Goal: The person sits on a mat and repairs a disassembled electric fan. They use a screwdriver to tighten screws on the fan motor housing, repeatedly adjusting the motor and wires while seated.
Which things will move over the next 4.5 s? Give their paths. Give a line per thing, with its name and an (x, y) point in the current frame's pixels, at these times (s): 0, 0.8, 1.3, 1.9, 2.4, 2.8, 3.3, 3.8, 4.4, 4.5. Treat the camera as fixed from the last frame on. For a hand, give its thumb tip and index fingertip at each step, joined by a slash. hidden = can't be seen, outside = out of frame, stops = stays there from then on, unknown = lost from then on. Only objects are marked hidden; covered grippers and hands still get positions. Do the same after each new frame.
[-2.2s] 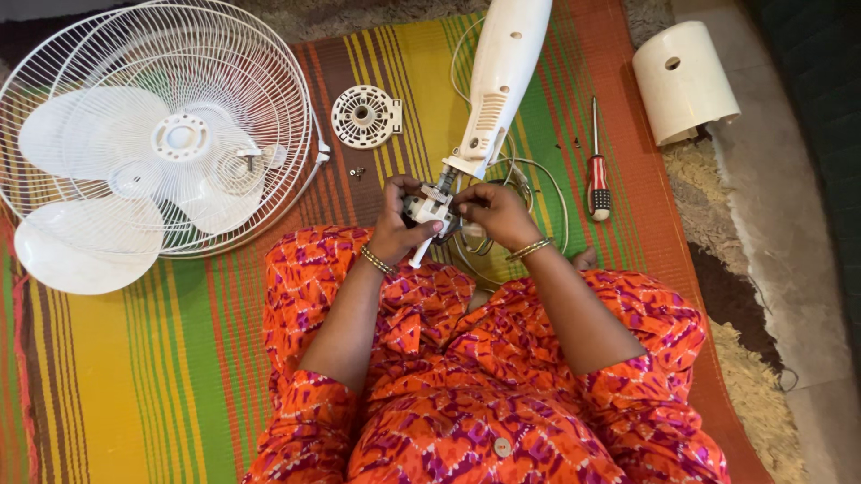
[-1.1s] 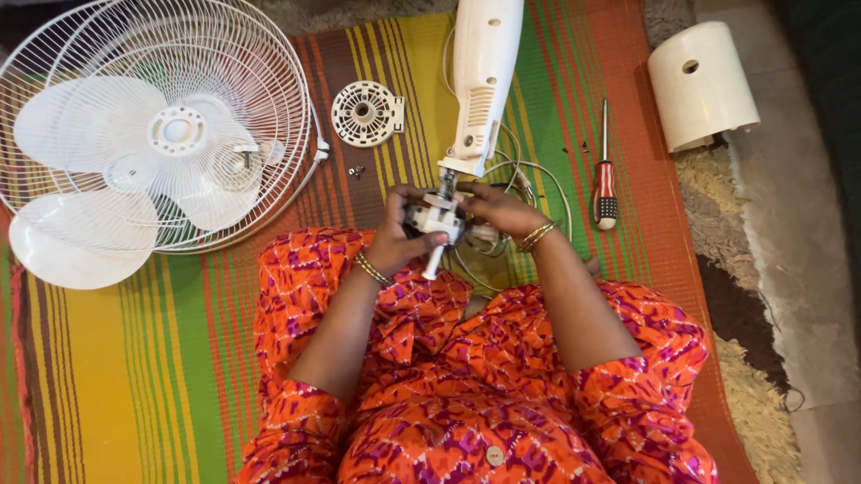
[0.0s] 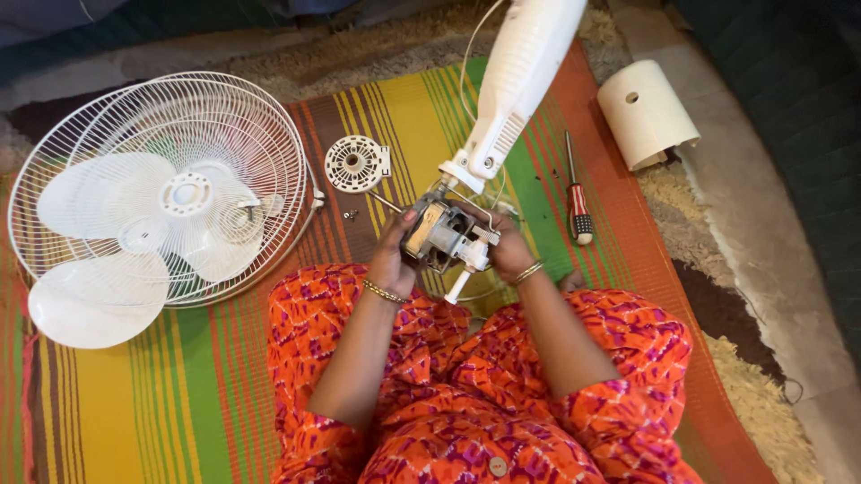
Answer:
fan motor with attached white stand and cord: (484, 153) (520, 167) (501, 177) (500, 174) (484, 176) (483, 180) (467, 171) (468, 167) (464, 161) (463, 159)
left hand: (410, 215)/(422, 205) (514, 259)/(469, 229) (471, 208)/(434, 206) (408, 212)/(428, 223) (397, 230)/(434, 232) (400, 218)/(395, 220) (427, 258)/(407, 196) (428, 255)/(410, 194) stops
right hand: (487, 213)/(458, 207) (503, 211)/(474, 209) (500, 219)/(467, 214) (490, 195)/(464, 202) (464, 203)/(464, 231) (469, 216)/(470, 228) (469, 223)/(454, 213) (446, 219)/(448, 214) (443, 223)/(437, 214) (441, 222)/(435, 213)

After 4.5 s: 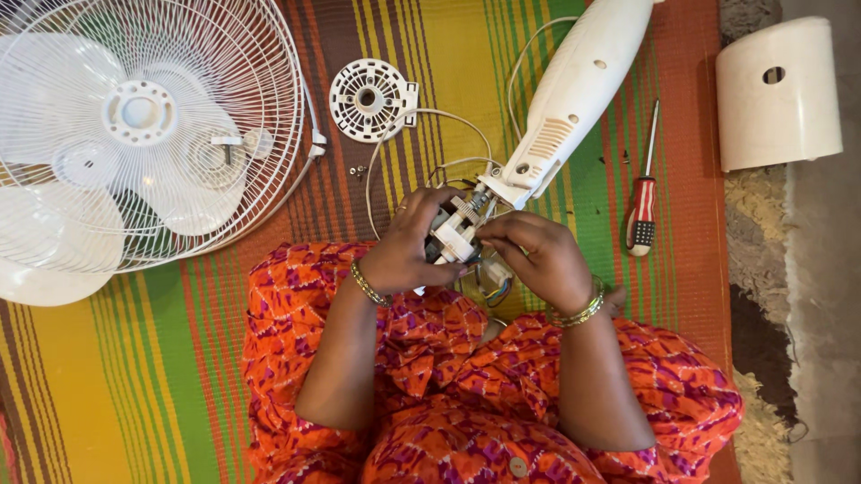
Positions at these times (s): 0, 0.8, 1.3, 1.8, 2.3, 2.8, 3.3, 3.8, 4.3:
fan motor with attached white stand and cord: (533, 161) (532, 161) (533, 163) (536, 163) (536, 162) (536, 164) (530, 167) (528, 178) (523, 175)
screwdriver with stars-and-stripes handle: (644, 188) (644, 188) (644, 188) (644, 188) (644, 188) (644, 188) (644, 188) (638, 196) (783, 196)
left hand: (459, 274)/(458, 192) (461, 273)/(457, 191) (462, 274)/(453, 190) (461, 277)/(452, 192) (460, 276)/(451, 189) (460, 275)/(453, 189) (459, 272)/(447, 185) stops
right hand: (488, 244)/(482, 232) (485, 253)/(478, 241) (481, 248)/(480, 239) (478, 244)/(480, 239) (477, 242)/(480, 239) (473, 244)/(478, 239) (571, 207)/(580, 192) (618, 229)/(670, 211) (828, 217)/(858, 220)

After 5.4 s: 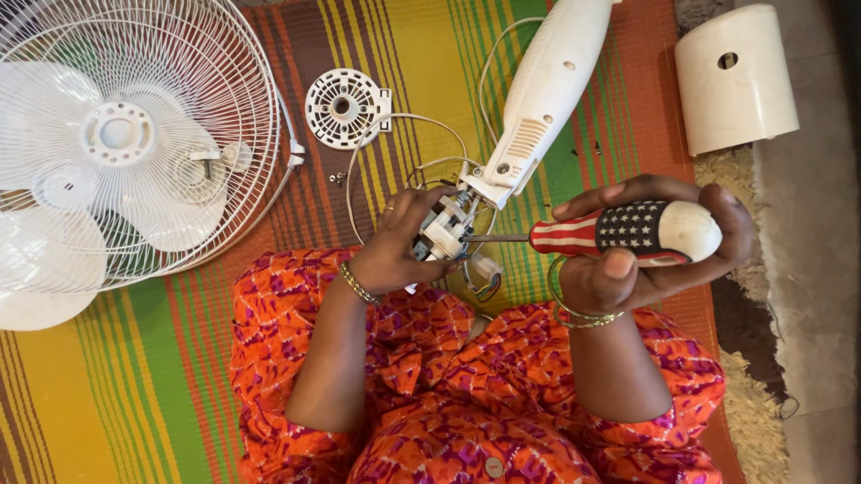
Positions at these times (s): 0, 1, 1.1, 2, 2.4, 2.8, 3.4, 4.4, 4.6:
fan motor with attached white stand and cord: (514, 159) (520, 164) (521, 160) (569, 105) (577, 79) (527, 126) (533, 134) (530, 156) (561, 102)
screwdriver with stars-and-stripes handle: (599, 234) (544, 254) (545, 261) (525, 260) (551, 262) (548, 253) (538, 291) (542, 266) (536, 273)
right hand: (622, 257)/(727, 195) (548, 301)/(603, 220) (558, 323)/(587, 233) (549, 328)/(578, 216) (574, 309)/(618, 200) (524, 290)/(598, 228) (515, 325)/(547, 287) (493, 284)/(546, 257) (520, 304)/(552, 255)

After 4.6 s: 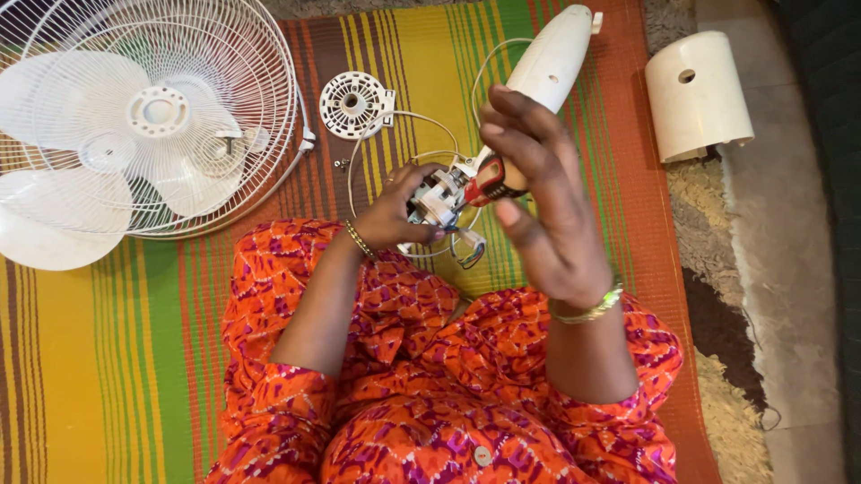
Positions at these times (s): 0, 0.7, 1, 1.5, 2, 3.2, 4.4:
fan motor with attached white stand and cord: (531, 83) (510, 141) (526, 97) (520, 112) (491, 131) (484, 133) (495, 153)
screwdriver with stars-and-stripes handle: (490, 181) (509, 184) (495, 169) (489, 188) (467, 174) (460, 172) (496, 155)
left hand: (440, 241)/(441, 166) (440, 241)/(443, 168) (440, 239)/(441, 165) (441, 242)/(440, 170) (435, 241)/(435, 177) (420, 229)/(425, 172) (431, 241)/(442, 175)
right hand: (471, 193)/(489, 133) (471, 199)/(524, 127) (503, 204)/(530, 114) (495, 217)/(521, 132) (472, 182)/(475, 117) (446, 188)/(478, 119) (453, 171)/(524, 112)

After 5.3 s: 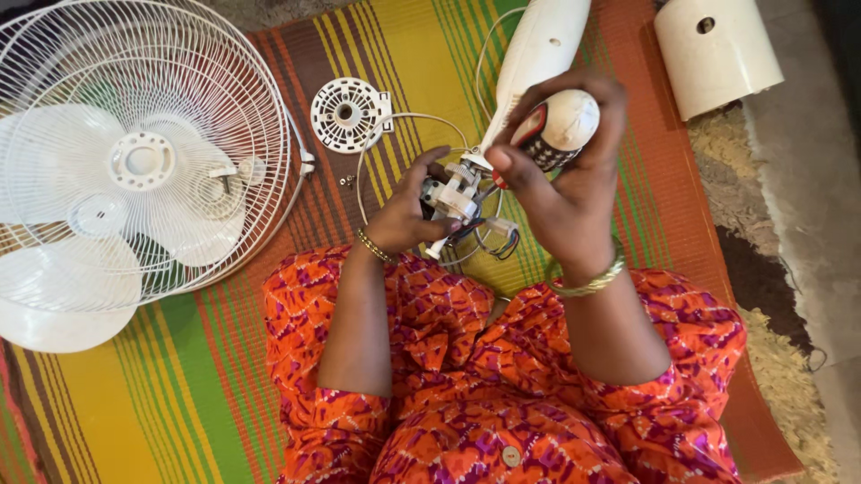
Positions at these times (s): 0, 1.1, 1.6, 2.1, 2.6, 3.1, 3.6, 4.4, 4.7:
fan motor with attached white stand and cord: (504, 116) (487, 132) (498, 131) (504, 70) (518, 66) (522, 54) (524, 98) (540, 78) (535, 65)
screwdriver with stars-and-stripes handle: (541, 140) (493, 156) (518, 201) (502, 195) (474, 157) (458, 158) (456, 153) (450, 140) (461, 142)
left hand: (458, 231)/(448, 152) (445, 218)/(457, 183) (446, 215)/(450, 188) (440, 213)/(441, 183) (461, 224)/(456, 187) (453, 227)/(445, 167) (453, 231)/(442, 153) (458, 233)/(460, 160) (458, 225)/(457, 181)
right hand: (491, 148)/(556, 93) (487, 126)/(539, 92) (518, 209)/(537, 174) (486, 224)/(503, 158) (444, 180)/(461, 110) (425, 185)/(451, 107) (414, 182)/(456, 89) (410, 167)/(433, 97) (448, 177)/(435, 99)

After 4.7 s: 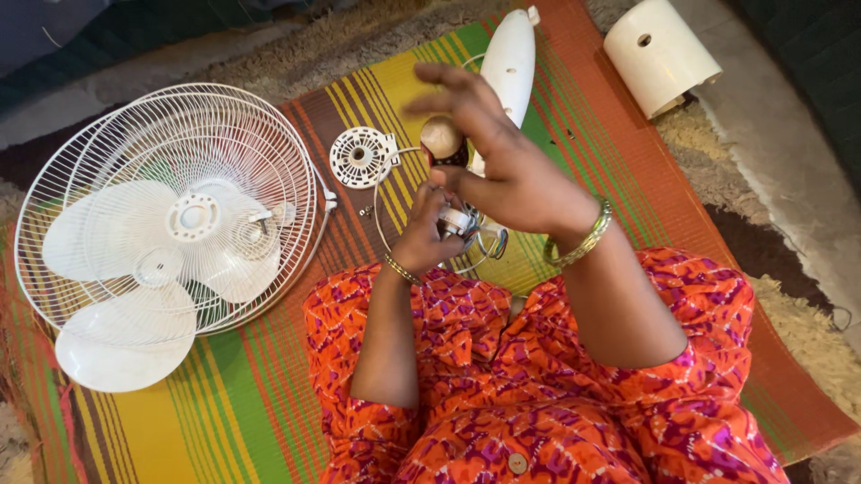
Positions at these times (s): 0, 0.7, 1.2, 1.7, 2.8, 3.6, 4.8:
fan motor with attached white stand and cord: (509, 97) (495, 146) (491, 153) (507, 97) (511, 69) (507, 95) (502, 171)
screwdriver with stars-and-stripes handle: (443, 148) (459, 148) (464, 137) (460, 158) (473, 146) (487, 148) (607, 174)
left hand: (463, 241)/(457, 203) (469, 244)/(463, 206) (467, 245)/(461, 202) (466, 245)/(462, 205) (468, 247)/(464, 198) (458, 237)/(461, 197) (481, 242)/(477, 211)
right hand: (438, 178)/(418, 117) (436, 166)/(433, 116) (438, 165)/(449, 101) (449, 183)/(434, 129) (422, 153)/(468, 91) (464, 181)/(492, 72) (579, 186)/(573, 172)

